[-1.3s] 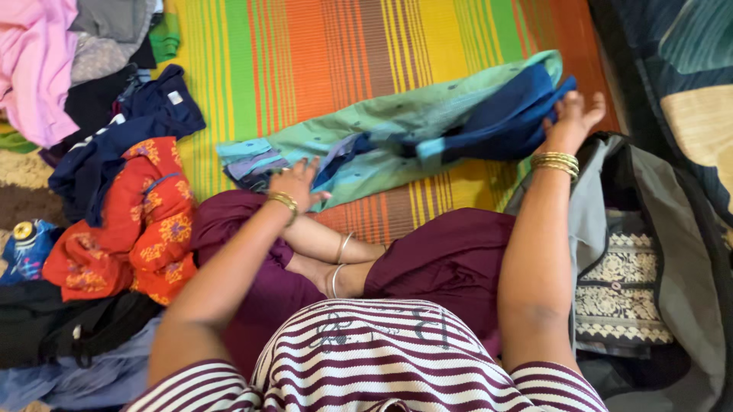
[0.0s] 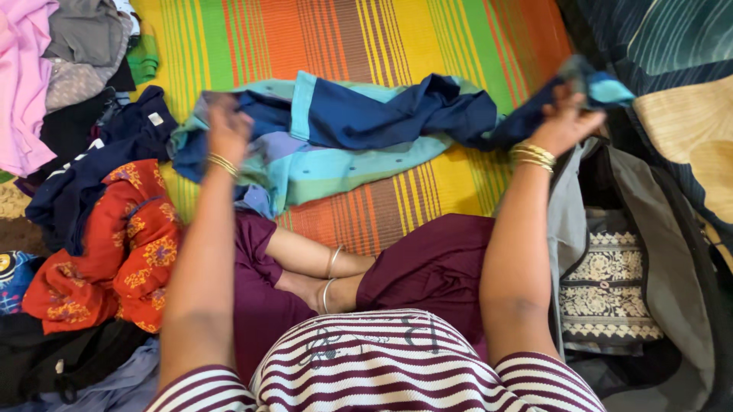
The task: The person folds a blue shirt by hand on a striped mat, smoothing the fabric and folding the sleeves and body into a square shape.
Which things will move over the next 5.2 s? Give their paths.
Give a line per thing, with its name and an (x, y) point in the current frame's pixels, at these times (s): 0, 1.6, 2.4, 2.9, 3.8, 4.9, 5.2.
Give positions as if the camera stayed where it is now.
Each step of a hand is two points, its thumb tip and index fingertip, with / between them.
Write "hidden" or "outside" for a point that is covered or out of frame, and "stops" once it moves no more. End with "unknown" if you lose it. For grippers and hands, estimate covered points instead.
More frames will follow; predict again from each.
blue shirt with turquoise stripes: (366, 128) (421, 186) (341, 49) (345, 20) (332, 78) (347, 137) (345, 118)
left hand: (242, 120)/(230, 102) (214, 316)/(232, 279) (103, 17)/outside (57, 117)/(56, 98) (172, 165)/(164, 160) (136, 216)/(141, 190) (177, 129)/(153, 105)
right hand: (583, 91)/(590, 93) (673, 160)/(692, 132) unknown

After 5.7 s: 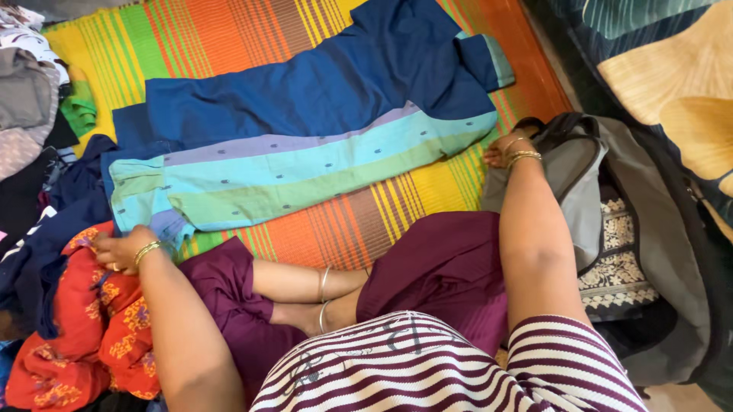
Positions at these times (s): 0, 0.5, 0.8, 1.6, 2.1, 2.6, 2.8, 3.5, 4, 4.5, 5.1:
left hand: (136, 228)/(97, 236) (153, 222)/(138, 233) (119, 239)/(108, 247) (229, 198)/(200, 181) (232, 202)/(202, 184) (233, 202)/(203, 184) (232, 202)/(202, 183) (236, 194)/(206, 175) (231, 198)/(209, 170) (335, 185)/(326, 159) (364, 153)/(362, 151)
right hand: (487, 140)/(483, 146) (464, 129)/(466, 138) (497, 126)/(504, 130) (477, 85)/(490, 73) (497, 59)/(479, 57) (505, 48)/(491, 47) (509, 47)/(488, 54) (436, 82)/(481, 38) (425, 138)/(434, 118) (476, 105)/(473, 108) (494, 109)/(485, 117)

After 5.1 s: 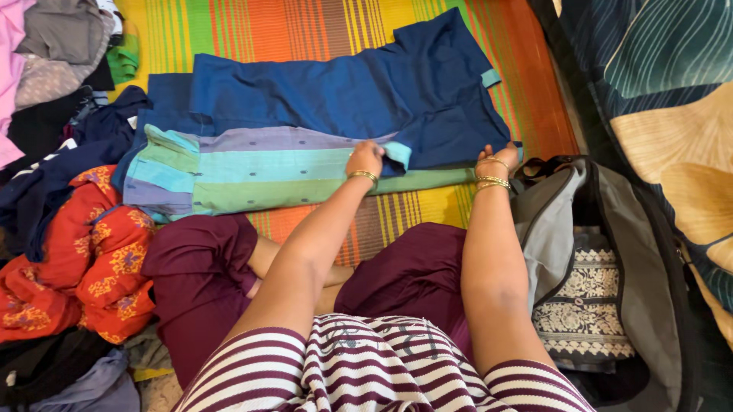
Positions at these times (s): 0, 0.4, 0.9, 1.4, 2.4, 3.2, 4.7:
left hand: (381, 156)/(380, 154) (333, 164)/(337, 161) (322, 163)/(327, 166) (320, 169)/(317, 160) (316, 173)/(299, 151) (303, 182)/(289, 159) (226, 155)/(216, 139)
right hand: (513, 139)/(503, 146) (491, 149)/(484, 153) (501, 146)/(503, 153) (492, 156)/(489, 159) (485, 160)/(482, 164) (421, 175)/(425, 174) (345, 177)/(354, 153)

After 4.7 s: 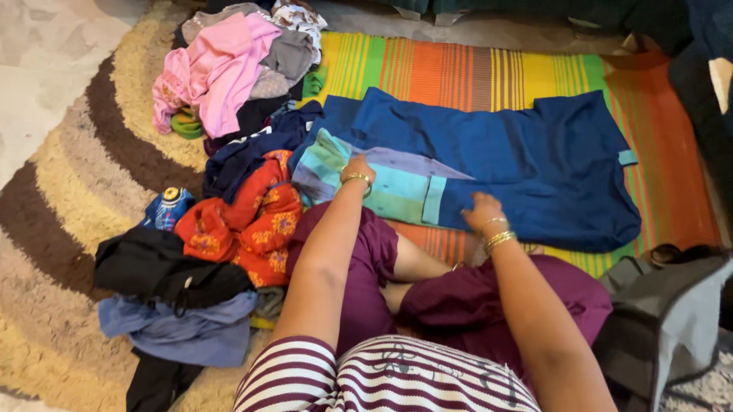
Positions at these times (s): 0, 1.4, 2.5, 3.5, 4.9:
left hand: (367, 169)/(362, 155) (341, 140)/(334, 125) (331, 141)/(313, 134) (363, 144)/(350, 137) (388, 148)/(378, 132)

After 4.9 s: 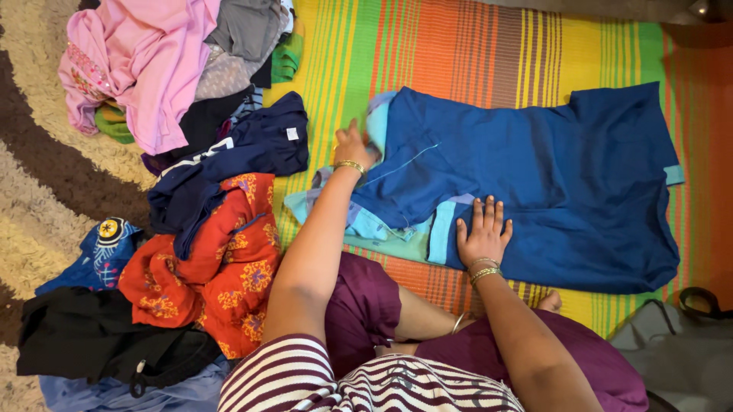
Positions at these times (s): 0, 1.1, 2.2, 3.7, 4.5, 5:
blue shirt with turquoise stripes: (493, 189) (490, 186) (485, 187) (478, 183) stops
red-orange floral garment: (208, 265) (208, 265) (185, 268) (202, 273) stops
navy garment with white print: (223, 162) (223, 162) (149, 227) (141, 231) stops
left hand: (382, 148)/(369, 126) (313, 128)/(295, 120) (230, 161)/(210, 179) (294, 161)/(287, 163) (326, 165)/(322, 158) (293, 160)/(283, 156)

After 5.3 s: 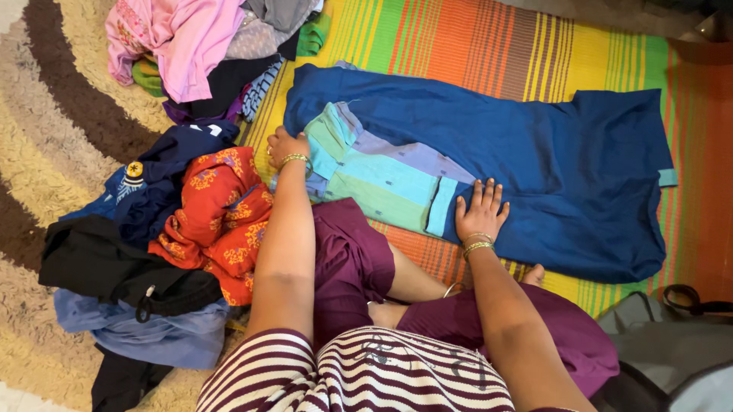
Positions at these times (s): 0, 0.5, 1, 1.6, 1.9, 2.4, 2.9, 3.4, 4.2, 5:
blue shirt with turquoise stripes: (475, 169) (478, 171) (475, 172) (474, 167) (474, 167) (458, 180) (466, 182) (469, 186) (465, 182) (460, 186)
left hand: (302, 134)/(282, 128) (320, 151)/(291, 150) (279, 128)/(260, 122) (428, 216)/(440, 174) (418, 223)/(423, 165) (417, 218)/(416, 170) (426, 218)/(421, 172) (430, 213)/(424, 166) (428, 204)/(415, 161) (384, 130)/(384, 129)
right hand: (461, 198)/(480, 181) (461, 197)/(480, 180) (459, 199)/(479, 181) (466, 188)/(487, 176) (514, 145)/(533, 134) (562, 111)/(564, 114) (622, 176)/(623, 173) (553, 218)/(568, 214) (486, 199)/(500, 187) (500, 189)/(513, 179)

